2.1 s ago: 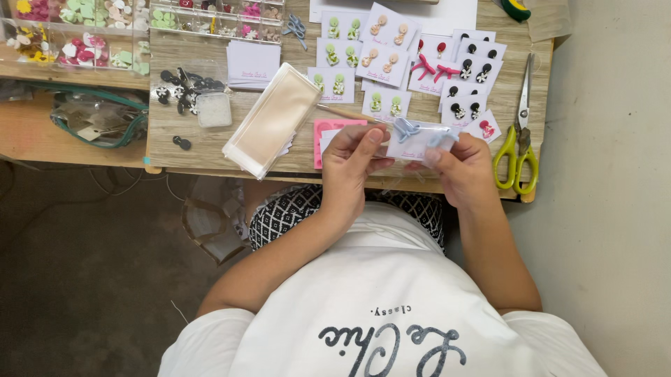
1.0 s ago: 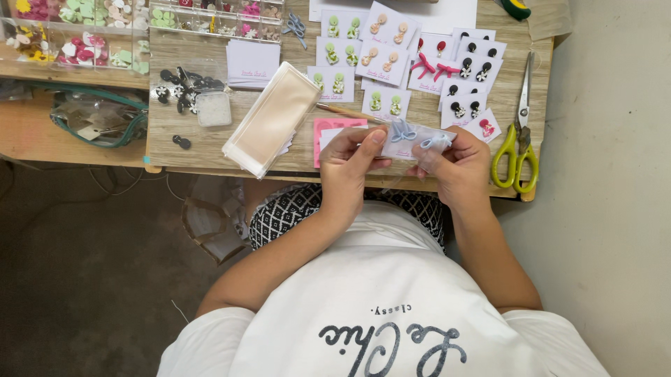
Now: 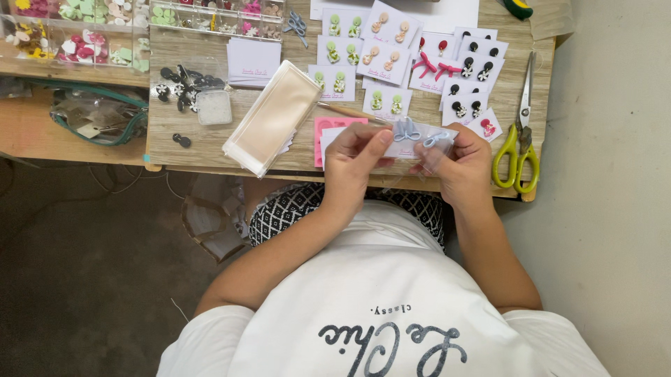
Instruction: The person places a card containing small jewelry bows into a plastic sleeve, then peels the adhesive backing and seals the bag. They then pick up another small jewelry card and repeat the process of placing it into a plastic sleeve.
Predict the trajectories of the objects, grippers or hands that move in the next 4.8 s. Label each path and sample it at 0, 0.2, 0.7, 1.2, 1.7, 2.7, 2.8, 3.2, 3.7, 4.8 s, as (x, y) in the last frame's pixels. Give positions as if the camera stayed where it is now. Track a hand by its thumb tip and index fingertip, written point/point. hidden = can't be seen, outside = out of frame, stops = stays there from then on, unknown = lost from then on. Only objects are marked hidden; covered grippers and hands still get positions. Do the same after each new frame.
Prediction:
white card with blue bow earrings: (420, 141) (420, 141) (431, 140) (444, 139) (454, 130) (460, 130) (463, 127) (469, 120) (462, 124) (448, 133)
clear plastic sleeve: (388, 145) (386, 145) (383, 145) (380, 142) (381, 142) (378, 146) (380, 148) (389, 149) (379, 142) (369, 144)
left hand: (390, 134)/(387, 135) (382, 131)/(381, 133) (381, 130)/(381, 128) (372, 126)/(374, 129) (370, 125)/(372, 128) (369, 126)/(369, 133) (372, 128)/(370, 135) (382, 134)/(380, 142) (364, 128)/(364, 133) (370, 131)/(367, 126)
right hand: (414, 146)/(429, 147) (414, 148)/(429, 148) (424, 147)/(440, 147) (442, 143)/(454, 141) (451, 137)/(463, 133) (458, 136)/(468, 130) (462, 132)/(472, 129) (469, 125)/(477, 123) (461, 131)/(466, 127) (452, 142)/(449, 133)

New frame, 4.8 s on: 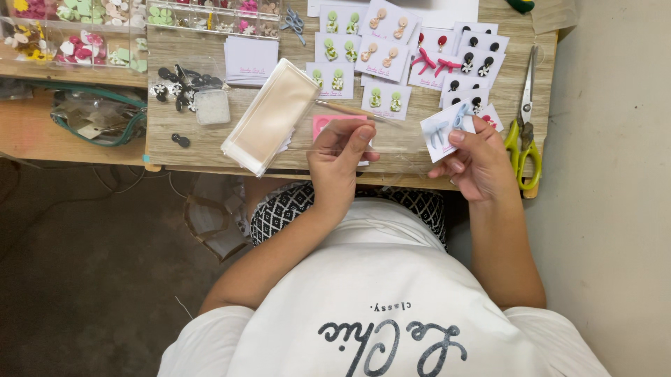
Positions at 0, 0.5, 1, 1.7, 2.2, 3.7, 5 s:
white card with blue bow earrings: (448, 130) (455, 127) (451, 126) (430, 133) (429, 138) (428, 140) (430, 148)
clear plastic sleeve: (367, 141) (355, 131) (359, 131) (365, 135) (365, 138) (380, 141) (387, 151)
left hand: (367, 128)/(365, 124) (371, 124)/(358, 116) (377, 128)/(357, 117) (382, 130)/(361, 121) (385, 132)/(363, 123) (388, 138)/(366, 123) (395, 136)/(394, 128)
right hand: (451, 138)/(448, 130) (454, 134)/(455, 126) (448, 134)/(453, 127) (422, 141)/(430, 136) (424, 146)/(434, 139) (426, 148)/(434, 142) (417, 152)/(424, 156)

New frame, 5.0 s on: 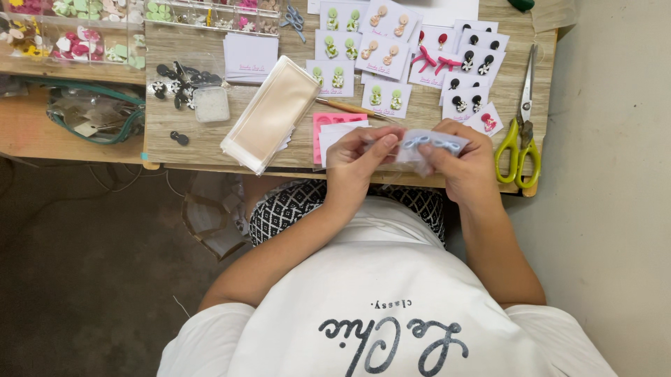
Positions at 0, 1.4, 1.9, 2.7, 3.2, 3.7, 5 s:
white card with blue bow earrings: (431, 147) (397, 143) (396, 147) (399, 144) (406, 144) (405, 146) (414, 153)
clear plastic sleeve: (388, 150) (353, 148) (352, 147) (356, 149) (363, 150) (364, 148) (370, 147)
left hand: (396, 135)/(395, 127) (362, 136)/(359, 130) (360, 135)/(358, 131) (363, 135)/(362, 127) (370, 140)/(369, 130) (371, 139)/(375, 130) (370, 133)/(383, 130)
right hand: (417, 151)/(425, 155) (385, 149)/(388, 143) (383, 150)/(391, 148) (384, 148)/(391, 145) (390, 147)/(395, 144) (391, 152)/(395, 150) (453, 171)/(409, 160)

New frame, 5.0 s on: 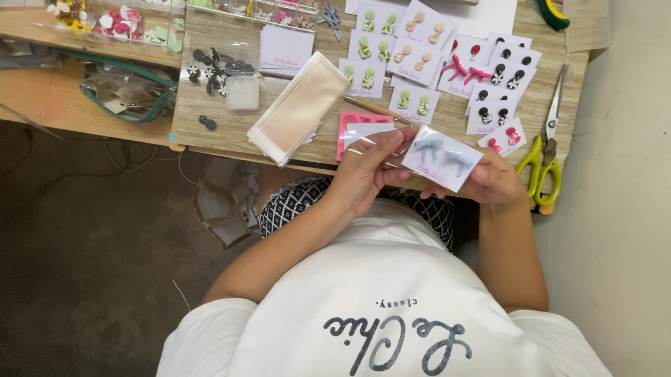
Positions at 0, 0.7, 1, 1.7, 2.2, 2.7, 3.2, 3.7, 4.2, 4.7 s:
white card with blue bow earrings: (441, 158) (444, 151) (438, 149) (429, 145) (423, 146) (423, 148) (416, 147) (421, 148) (422, 145) (421, 138)
clear plastic sleeve: (398, 148) (414, 148) (420, 144) (424, 136) (418, 132) (415, 130) (406, 120) (411, 126) (408, 117) (414, 121)
left hand: (401, 134)/(413, 132) (401, 133)/(416, 131) (398, 130)/(406, 130) (427, 163)/(418, 150) (423, 157)/(410, 149) (417, 158)/(408, 163) (411, 157)/(404, 161) (414, 160)/(409, 163) (418, 163)/(413, 166) (426, 170)/(421, 169)
right hand: (479, 180)/(436, 164) (478, 167)/(446, 151) (469, 169)/(442, 159) (430, 175)/(426, 132) (424, 177)/(418, 133) (423, 181)/(415, 138) (423, 176)/(432, 160) (429, 165)/(432, 168) (429, 160)/(433, 163) (428, 154)/(433, 153)

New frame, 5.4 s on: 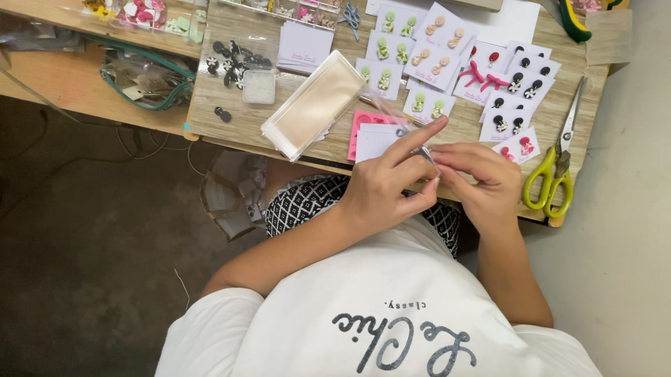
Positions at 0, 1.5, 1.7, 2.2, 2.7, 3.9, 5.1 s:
white card with blue bow earrings: (415, 146) (440, 178) (441, 174) (436, 168) (422, 190) (420, 193) (417, 199)
clear plastic sleeve: (399, 128) (456, 173) (453, 171) (443, 163) (419, 192) stops
left hand: (432, 176)/(429, 178) (450, 208)/(447, 156) (449, 200)/(455, 177) (444, 176)/(453, 180) (440, 171)/(450, 188) (441, 205)/(451, 190) (438, 197)/(450, 197)
right hand: (432, 166)/(436, 155) (456, 190)/(471, 182) (451, 182)/(462, 181) (451, 169)/(457, 170) (446, 175)/(454, 174) (443, 181)/(457, 176) (442, 189)/(453, 184)

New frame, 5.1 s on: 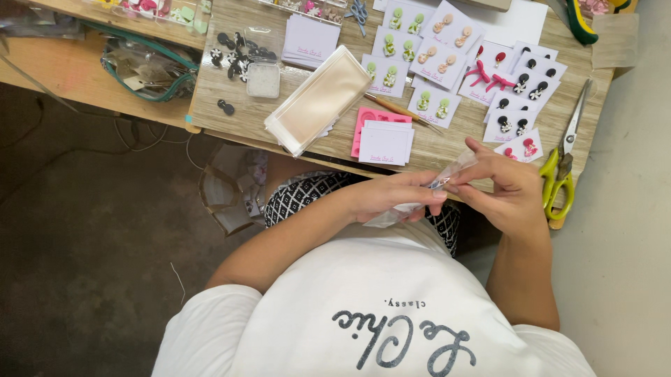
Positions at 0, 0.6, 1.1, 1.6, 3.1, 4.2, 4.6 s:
white card with blue bow earrings: (421, 197) (417, 197) (415, 193) (418, 181) (422, 175) (434, 175) (432, 172)
clear plastic sleeve: (425, 192) (427, 191) (423, 188) (449, 175) (450, 175) (465, 181) (463, 178)
left hand: (443, 195)/(454, 195) (441, 190)/(451, 188) (443, 178)/(453, 185) (438, 203)/(444, 161) (429, 179)/(450, 148) (435, 186)/(449, 142) (436, 182)/(448, 141)
right hand: (447, 187)/(458, 183) (452, 185)/(461, 182) (449, 181)/(454, 174) (461, 181)/(442, 170) (444, 181)/(444, 169) (454, 189)/(451, 182) (453, 179)/(460, 175)

